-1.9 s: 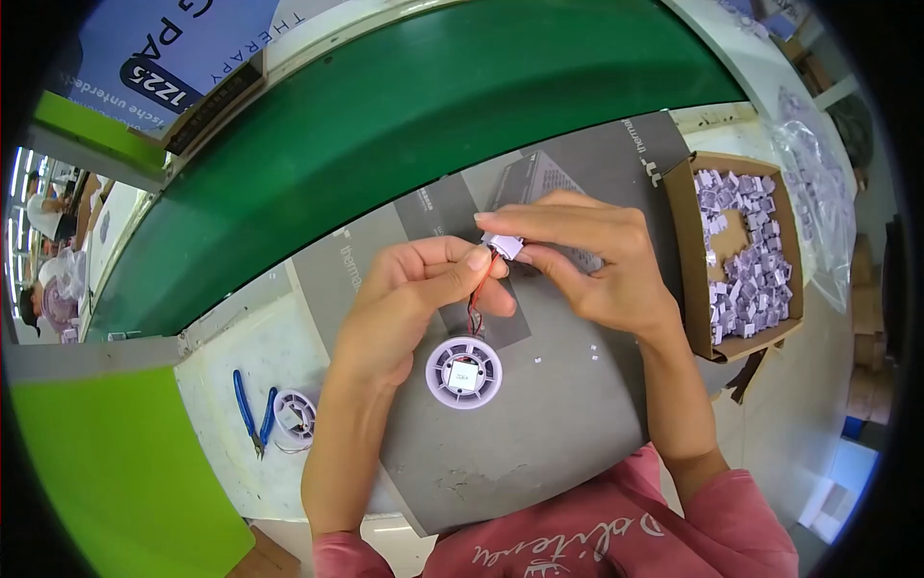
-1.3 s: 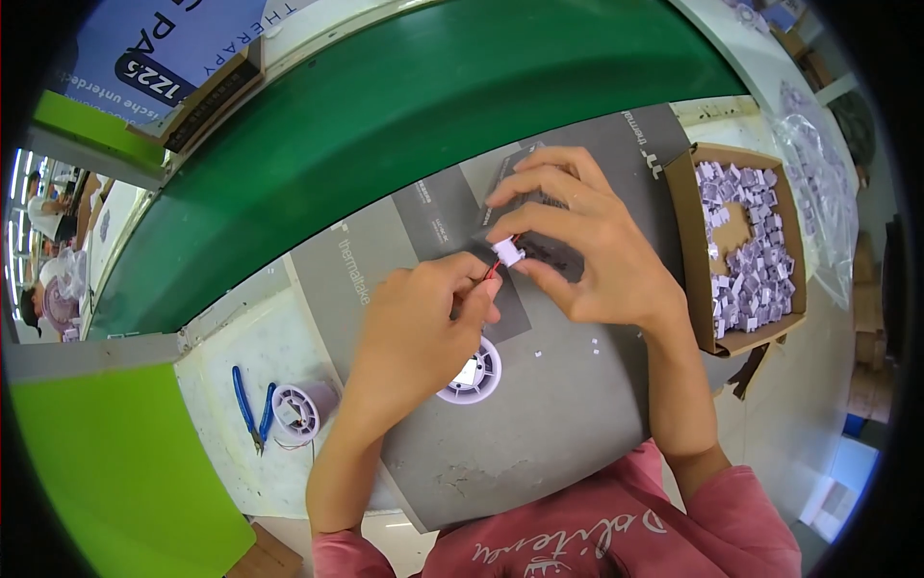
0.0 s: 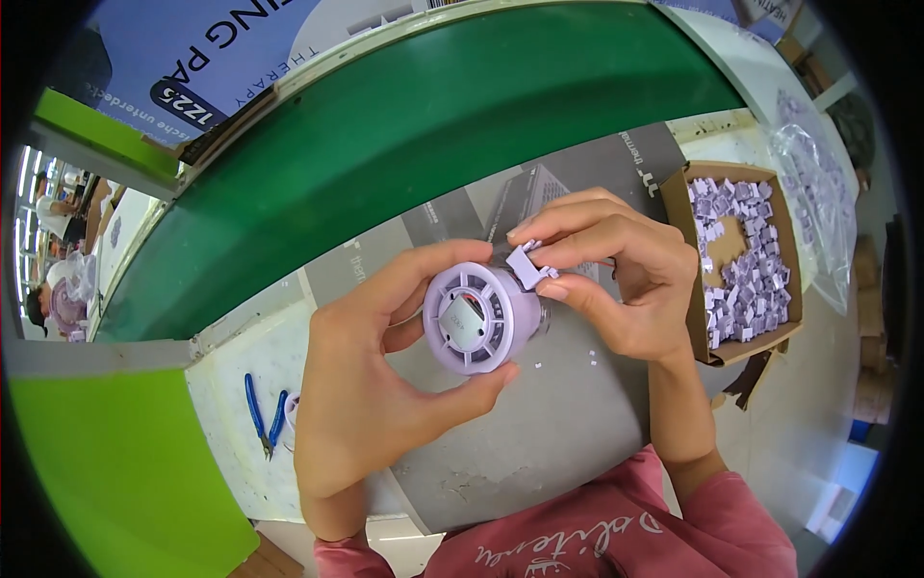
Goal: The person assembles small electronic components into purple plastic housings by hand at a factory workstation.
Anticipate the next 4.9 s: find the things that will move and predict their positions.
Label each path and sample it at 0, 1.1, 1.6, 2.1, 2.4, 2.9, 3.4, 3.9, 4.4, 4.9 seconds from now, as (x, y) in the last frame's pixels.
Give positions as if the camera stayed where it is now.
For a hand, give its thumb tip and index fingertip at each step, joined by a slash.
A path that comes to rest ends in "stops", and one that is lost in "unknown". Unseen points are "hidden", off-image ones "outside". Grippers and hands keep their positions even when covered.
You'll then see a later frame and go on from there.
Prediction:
round purple fan housing with wires: (476, 316) (511, 334) (547, 330) (524, 306) (513, 333) (551, 322) (558, 344) (548, 327) (554, 329) (562, 295)
small purple plastic hinge piece: (530, 266) (583, 280) (652, 287) (651, 243) (662, 276) (635, 268) (640, 284) (626, 272) (616, 251) (606, 259)
left hand: (506, 380)/(481, 256) (532, 390)/(517, 261) (569, 425)/(445, 165) (552, 388)/(425, 328) (533, 408)/(401, 347) (552, 359)/(549, 250) (563, 387)/(541, 274) (557, 365)/(534, 259) (563, 361)/(525, 269) (542, 320)/(582, 285)
right hand: (537, 284)/(540, 264) (565, 312)/(581, 287) (597, 315)/(635, 294) (582, 286)/(604, 265) (581, 310)/(599, 295) (582, 294)/(586, 263) (586, 305)/(598, 280) (582, 298)/(594, 287) (613, 287)/(635, 252) (596, 272)/(609, 257)

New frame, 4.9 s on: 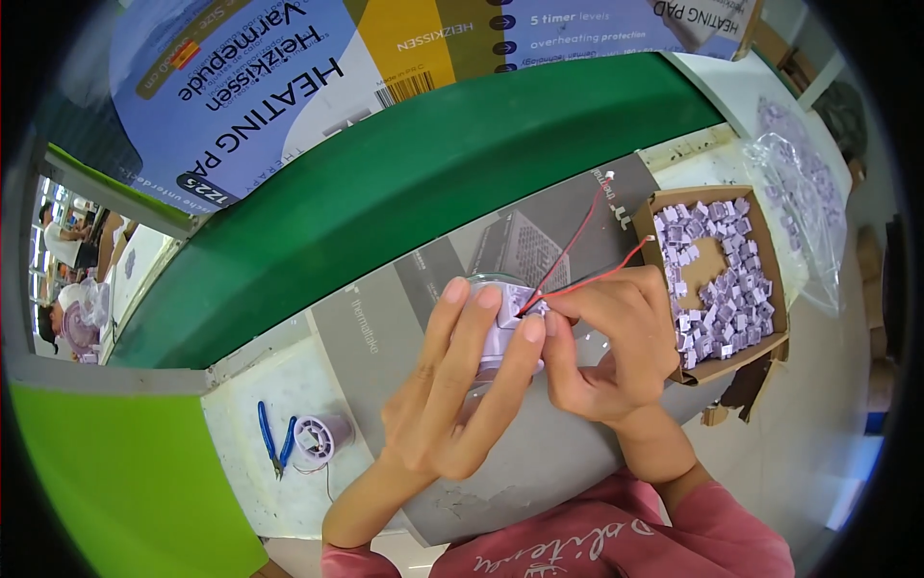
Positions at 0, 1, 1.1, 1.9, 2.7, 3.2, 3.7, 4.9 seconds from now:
round purple fan housing with wires: (498, 332) (575, 360) (576, 362) (228, 295) (191, 342) stops
small purple plastic hinge piece: (520, 305) (603, 345) (608, 332) (240, 279) (191, 338) stops
round purple fan housing with wires: (321, 435) (321, 435) (321, 435) (321, 435) (365, 419) (358, 419) (388, 420) (388, 420)
small purple plastic hinge piece: hidden hidden hidden hidden hidden (711, 270) (450, 295) (463, 305)
left hand: (513, 350)/(528, 322) (547, 383)/(552, 355) (550, 381)/(557, 348) (249, 309)/(243, 276) (403, 399)/(348, 418) (416, 415)/(427, 390) (461, 363)/(472, 369) (439, 322)/(447, 324)
right hand: (552, 307)/(554, 295) (559, 287)/(565, 284) (559, 286)/(565, 284) (594, 375)/(598, 369) (709, 313)/(712, 293) (711, 280)/(716, 244) (462, 308)/(434, 276) (467, 318)/(453, 277)

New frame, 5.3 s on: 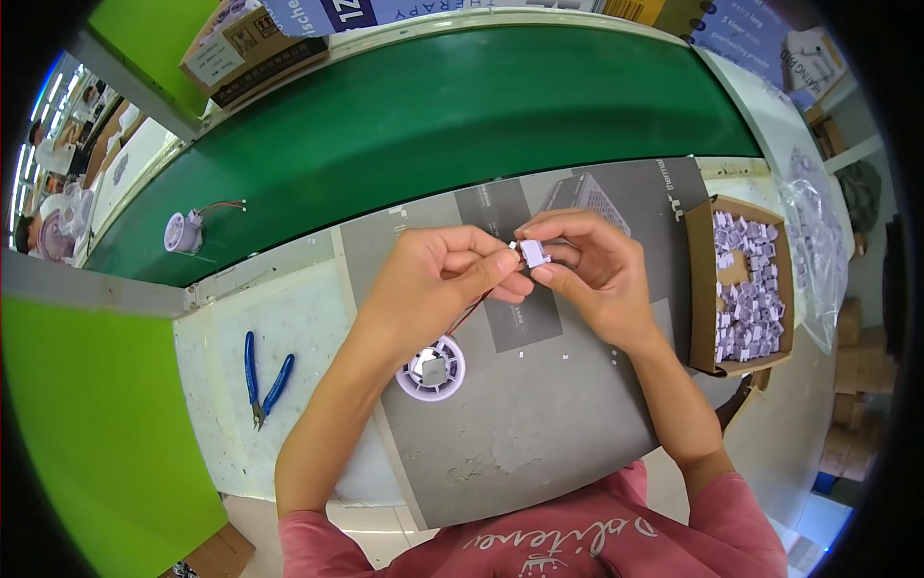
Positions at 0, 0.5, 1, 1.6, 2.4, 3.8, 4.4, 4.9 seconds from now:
round purple fan housing with wires: (430, 367) (430, 367) (430, 367) (460, 371) (476, 343) (510, 292) (527, 287) (540, 292)
small purple plastic hinge piece: (534, 254) (550, 264) (543, 259) (521, 288) (505, 300) (575, 260) (593, 250) (618, 257)
left hand: (513, 253)/(518, 265) (519, 271)/(521, 287) (491, 314)/(477, 311) (499, 410)/(459, 331) (464, 383)/(475, 324) (479, 357)/(498, 250) (494, 364)/(503, 243) (486, 383)/(511, 253)
right hand: (536, 272)/(530, 232) (537, 288)/(527, 248) (531, 295)/(521, 255) (521, 309)/(505, 287) (505, 332)/(486, 292) (542, 307)/(545, 275) (557, 300)/(555, 273) (556, 312)/(556, 272)

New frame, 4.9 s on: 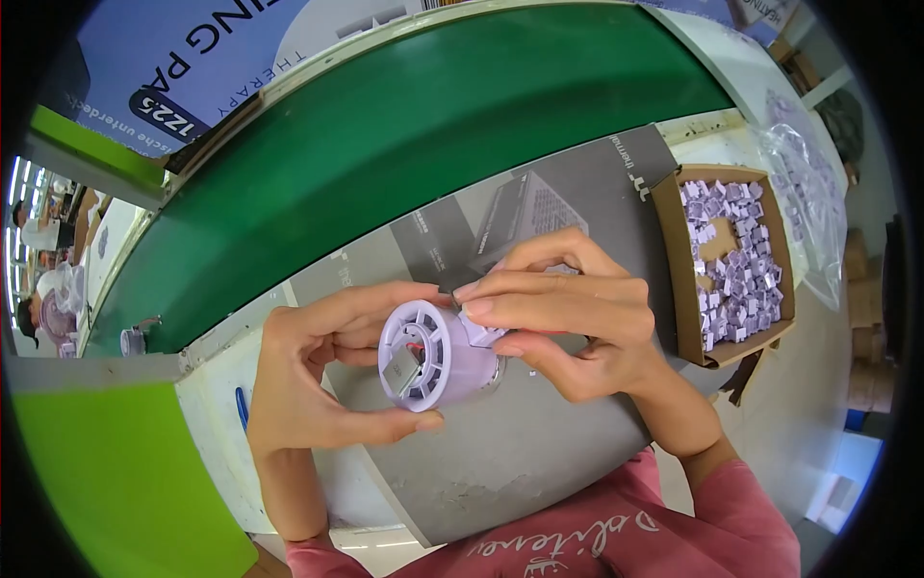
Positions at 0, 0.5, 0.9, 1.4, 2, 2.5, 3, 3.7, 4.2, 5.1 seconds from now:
round purple fan housing with wires: (432, 354) (424, 338) (416, 334) (411, 337) (195, 255) (213, 273) (123, 347) stops
small purple plastic hinge piece: (481, 327) (470, 308) (467, 311) (462, 320) (200, 226) (223, 261) (128, 336) stops
left hand: (427, 426)/(431, 293) (423, 403)/(416, 273) (420, 381)/(416, 270) (411, 374)/(425, 272) (224, 270)/(191, 229) (240, 283)/(221, 236) (386, 261)/(353, 205) (451, 281)/(447, 234) (444, 288)/(445, 279) (448, 301)/(457, 299)
right hand: (492, 344)/(473, 311) (497, 321)/(497, 295) (497, 307)/(494, 271) (501, 319)/(485, 277) (496, 283)/(477, 231) (494, 284)/(478, 253) (488, 291)/(472, 265) (470, 294)/(447, 235) (467, 286)/(450, 239) (463, 307)/(450, 284)

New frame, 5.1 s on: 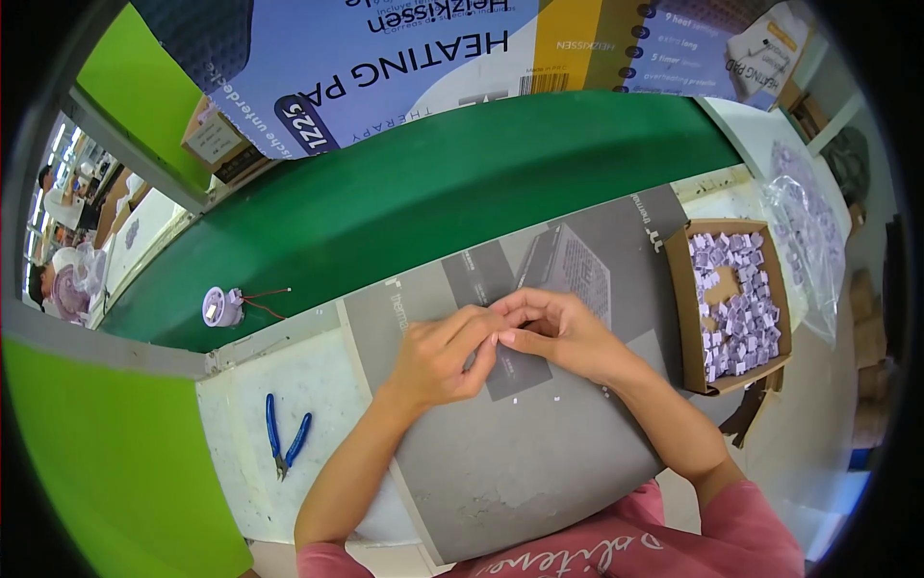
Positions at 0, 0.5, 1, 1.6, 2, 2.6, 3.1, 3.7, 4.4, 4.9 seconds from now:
left hand: (487, 330)/(497, 328) (480, 335)/(504, 329) (484, 336)/(509, 325) (481, 335)/(507, 325) (482, 337)/(507, 326) (484, 339)/(512, 330) (480, 344)/(507, 339) (478, 346)/(504, 338) (485, 350)/(504, 343) (491, 347)/(507, 335)

